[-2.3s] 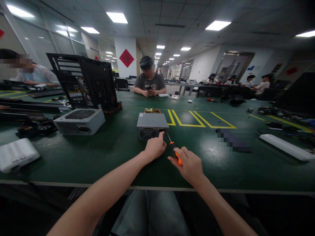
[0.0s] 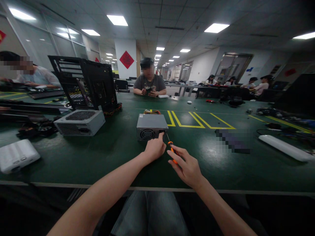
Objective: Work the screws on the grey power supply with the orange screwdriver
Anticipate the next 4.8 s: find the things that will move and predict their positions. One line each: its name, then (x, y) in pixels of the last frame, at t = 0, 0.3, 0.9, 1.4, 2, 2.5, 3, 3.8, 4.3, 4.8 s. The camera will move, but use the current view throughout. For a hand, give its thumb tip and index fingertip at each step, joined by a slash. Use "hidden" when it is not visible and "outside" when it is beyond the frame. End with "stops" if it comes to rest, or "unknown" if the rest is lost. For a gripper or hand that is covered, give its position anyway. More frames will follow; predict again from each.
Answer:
right hand: (163, 166)/(159, 158) (163, 164)/(163, 158) (166, 160)/(167, 156) (168, 159)/(166, 155) (169, 158)/(170, 156) (159, 154)/(161, 156) (163, 151)/(160, 154) (160, 154)/(160, 155) (160, 155)/(161, 155) (163, 152)/(159, 153)

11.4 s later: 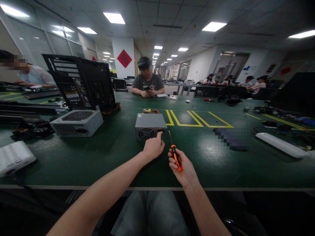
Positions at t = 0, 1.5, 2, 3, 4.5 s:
orange and black screwdriver: (174, 149) (178, 154) (176, 154) (175, 149) (172, 145)
left hand: (152, 145)/(152, 136) (157, 137)/(156, 133) (157, 137)/(155, 133) (155, 144)/(158, 142) (147, 138)/(152, 131)
right hand: (166, 154)/(163, 154) (171, 159)/(167, 160) (169, 159)/(166, 161) (167, 154)/(165, 156) (167, 155)/(165, 152)

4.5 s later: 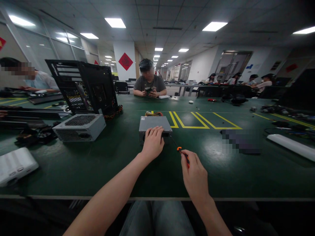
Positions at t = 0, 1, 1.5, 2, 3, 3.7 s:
orange and black screwdriver: (180, 150) (180, 148) (180, 146) stops
left hand: (152, 142)/(157, 134) (155, 148)/(159, 140) (154, 149)/(159, 140) (153, 149)/(159, 140) (154, 149)/(159, 140) (151, 142)/(158, 136)
right hand: (175, 162)/(172, 158) (174, 163)/(173, 154) (174, 162)/(174, 153) (173, 163)/(172, 155) (172, 162)/(166, 160) (172, 161)/(170, 156)

